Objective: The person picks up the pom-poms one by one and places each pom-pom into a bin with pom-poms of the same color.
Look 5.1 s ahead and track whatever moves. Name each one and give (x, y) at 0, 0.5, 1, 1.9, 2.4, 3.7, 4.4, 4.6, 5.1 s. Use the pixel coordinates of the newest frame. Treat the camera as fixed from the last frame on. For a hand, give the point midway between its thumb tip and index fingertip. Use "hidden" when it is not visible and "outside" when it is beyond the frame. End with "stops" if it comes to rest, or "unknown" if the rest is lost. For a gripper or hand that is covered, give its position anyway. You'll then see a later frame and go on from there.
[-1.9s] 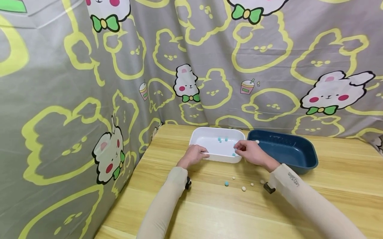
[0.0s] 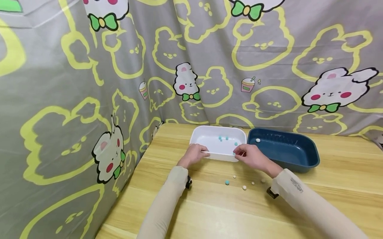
teal pom-pom: (227, 182) (227, 182) (227, 182) (227, 182) (227, 182) (228, 179) (229, 175) (229, 175) (230, 169)
right hand: (236, 156) (234, 170) (235, 173) (230, 182) (227, 186) (227, 182) (230, 179) (230, 178) (230, 172)

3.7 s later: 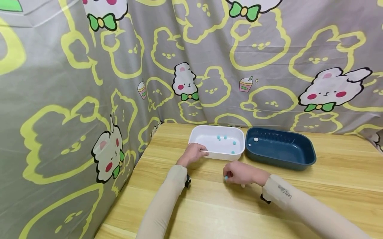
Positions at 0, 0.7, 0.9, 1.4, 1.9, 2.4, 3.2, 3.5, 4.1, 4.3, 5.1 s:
teal pom-pom: (226, 178) (227, 174) (227, 173) (229, 167) (229, 164) (230, 163) (232, 163) (232, 160) (230, 155) (230, 153) (230, 144)
right hand: (226, 181) (228, 178) (228, 177) (229, 170) (229, 167) (230, 166) (232, 166) (231, 164) (230, 158) (229, 156) (231, 146)

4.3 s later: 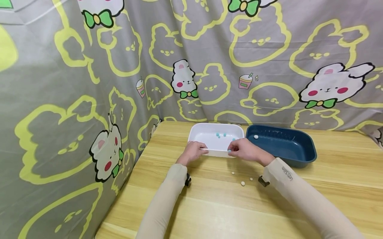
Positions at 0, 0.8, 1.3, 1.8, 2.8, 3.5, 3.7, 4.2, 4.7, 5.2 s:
teal pom-pom: (229, 151) (230, 142) (229, 139) (228, 148) stops
left hand: (209, 153) (209, 153) (209, 153) (209, 153) (209, 153) (212, 152) (220, 153) (235, 176) stops
right hand: (229, 154) (231, 144) (230, 141) (230, 140) (241, 138) (271, 150) (282, 154) (288, 164) (290, 166) (291, 165)

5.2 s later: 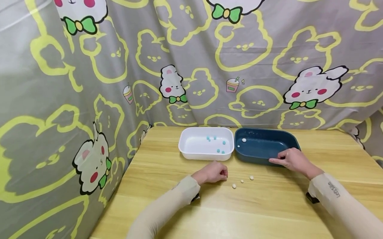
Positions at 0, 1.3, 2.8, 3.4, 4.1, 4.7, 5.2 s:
small white pom-pom: (225, 175) (240, 164) (250, 154) (252, 151) (252, 149) stops
left hand: (227, 180) (242, 167) (253, 155) (255, 152) (255, 151) stops

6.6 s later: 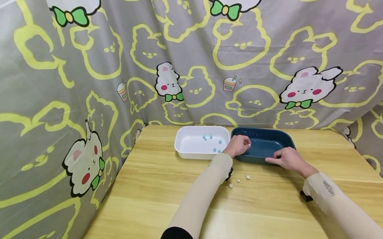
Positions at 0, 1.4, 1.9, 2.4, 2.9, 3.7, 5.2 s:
small white pom-pom: (249, 145) (257, 156) stops
left hand: (252, 146) (241, 153) (236, 177) (232, 190) (232, 192) (233, 192) (234, 188)

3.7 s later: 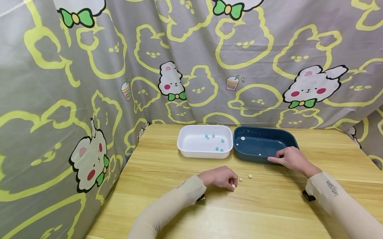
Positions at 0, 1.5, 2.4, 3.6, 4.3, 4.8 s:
large white pom-pom: (233, 186) (235, 183) (240, 182) (247, 177) (249, 166) (248, 156)
left hand: (235, 190) (237, 187) (242, 186) (249, 181) (253, 169) (252, 159)

